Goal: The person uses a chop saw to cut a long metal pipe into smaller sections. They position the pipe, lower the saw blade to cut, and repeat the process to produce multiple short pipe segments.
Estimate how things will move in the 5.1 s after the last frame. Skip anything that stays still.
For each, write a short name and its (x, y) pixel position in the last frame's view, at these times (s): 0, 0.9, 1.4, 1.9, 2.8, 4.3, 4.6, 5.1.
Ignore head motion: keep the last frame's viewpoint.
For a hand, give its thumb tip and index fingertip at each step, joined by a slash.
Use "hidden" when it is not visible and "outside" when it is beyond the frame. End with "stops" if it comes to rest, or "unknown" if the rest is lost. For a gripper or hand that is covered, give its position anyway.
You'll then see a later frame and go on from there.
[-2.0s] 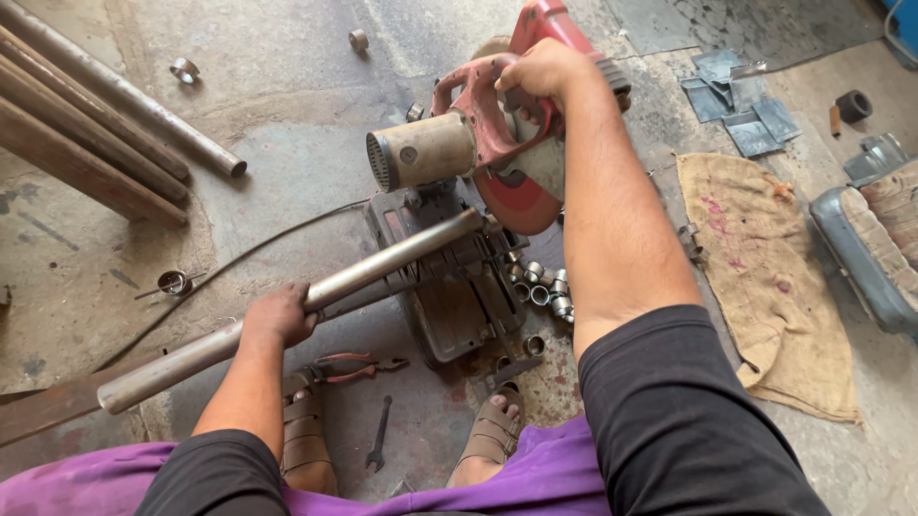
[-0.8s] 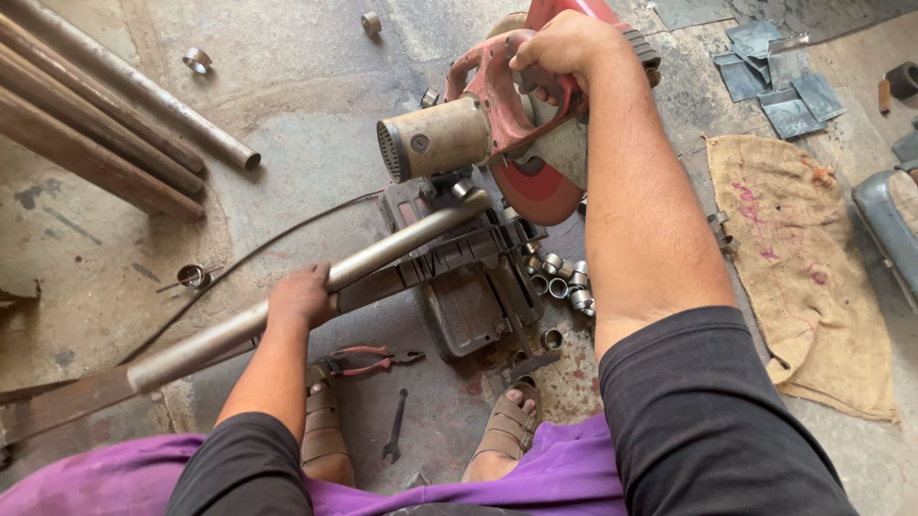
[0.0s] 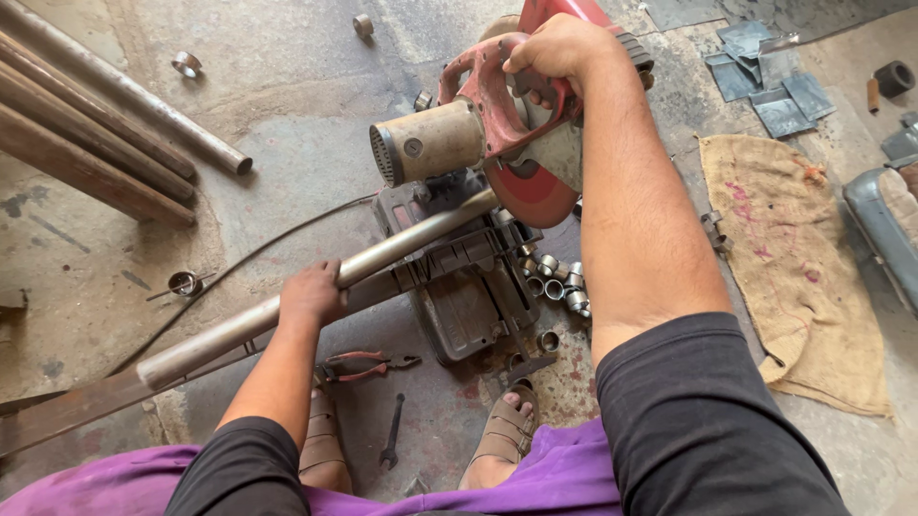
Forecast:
long silver metal pipe: (318, 285) (323, 299) (339, 293) stops
red chop saw: (498, 132) (497, 131) (497, 131) (501, 153) (506, 171) (508, 176) (509, 178) (508, 183)
left hand: (343, 294)/(335, 266) (337, 309)/(335, 278) (360, 303)/(347, 283) (361, 301)/(349, 282) (360, 302)/(347, 280) (361, 303)/(350, 276) (360, 302)/(348, 280) (360, 302)/(347, 283)
right hand: (512, 69)/(528, 72) (511, 64)/(525, 62) (509, 77)/(519, 70) (526, 126)/(527, 118) (526, 153)/(530, 145) (531, 163)/(536, 154) (531, 167)/(538, 155) (533, 175)/(539, 163)

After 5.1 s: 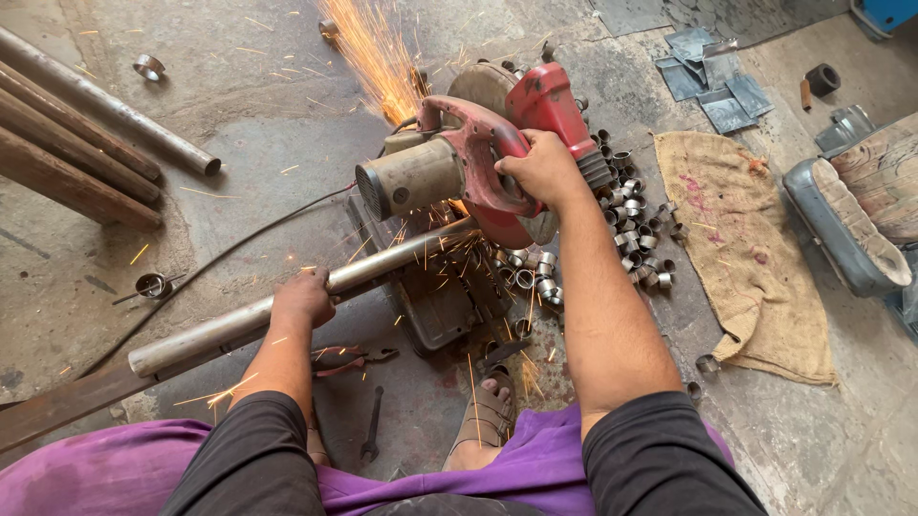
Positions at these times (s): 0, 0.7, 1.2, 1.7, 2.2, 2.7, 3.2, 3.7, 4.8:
long silver metal pipe: (308, 292) (308, 293) (308, 292) (309, 295) (309, 295) (309, 295) (308, 296) (306, 291) (281, 294)
red chop saw: (478, 176) (478, 180) (479, 184) (479, 189) (479, 193) (477, 196) (478, 198) (472, 187) (423, 156)
left hand: (336, 301)/(322, 283) (337, 300)/(324, 279) (332, 301)/(324, 281) (339, 299)/(325, 280) (340, 302)/(326, 279) (339, 301)/(326, 281) (341, 301)/(327, 282) (335, 299)/(323, 276) (276, 236)/(263, 207)
right hand: (501, 168)/(505, 156) (502, 179)/(505, 160) (504, 188)/(507, 166) (506, 199)/(508, 179) (506, 208)/(508, 187) (504, 212)/(507, 190) (507, 214)/(511, 193) (501, 196)/(505, 177) (421, 126)/(438, 118)

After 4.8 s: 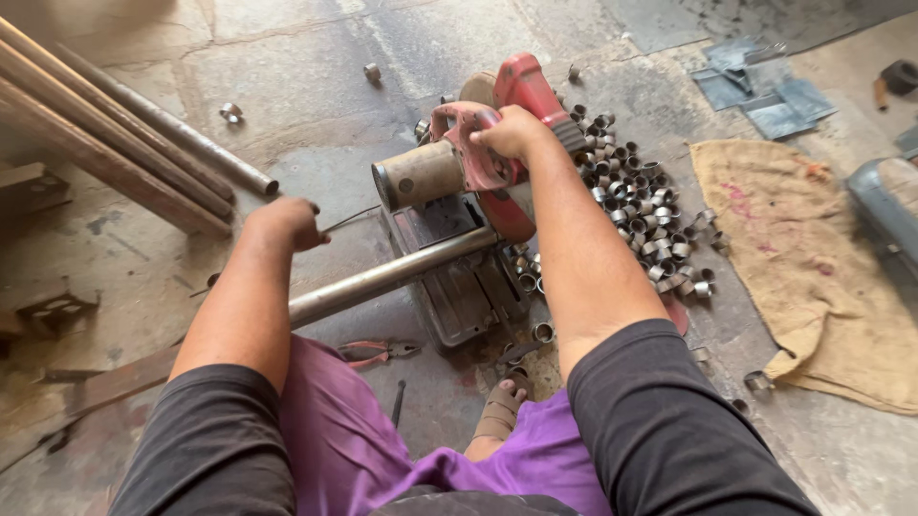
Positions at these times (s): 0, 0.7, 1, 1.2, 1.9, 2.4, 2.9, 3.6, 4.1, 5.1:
long silver metal pipe: (327, 300) (352, 291) (369, 291) (369, 291) (367, 288) (364, 297) (381, 296) (387, 284) (382, 286) (378, 277)
red chop saw: (473, 169) (511, 138) (542, 150) (546, 151) (537, 152) (535, 142) (525, 138) (531, 149) (534, 161) (541, 167)
left hand: (326, 242)/(312, 214) (349, 322)/(342, 289) (365, 278)/(356, 234) (379, 249)/(360, 217) (365, 293)/(368, 281) (372, 305)/(374, 276) (381, 308)/(389, 279) (406, 296)/(393, 275) (404, 294)/(392, 271) (400, 287)/(386, 267)
right hand: (474, 141)/(488, 134) (536, 90)/(557, 63) (569, 109)/(590, 87) (571, 110)/(594, 87) (550, 104)/(572, 81) (546, 75)/(561, 68) (542, 76)/(553, 73) (551, 92)/(560, 73) (559, 136)/(558, 127) (558, 143)/(559, 137)

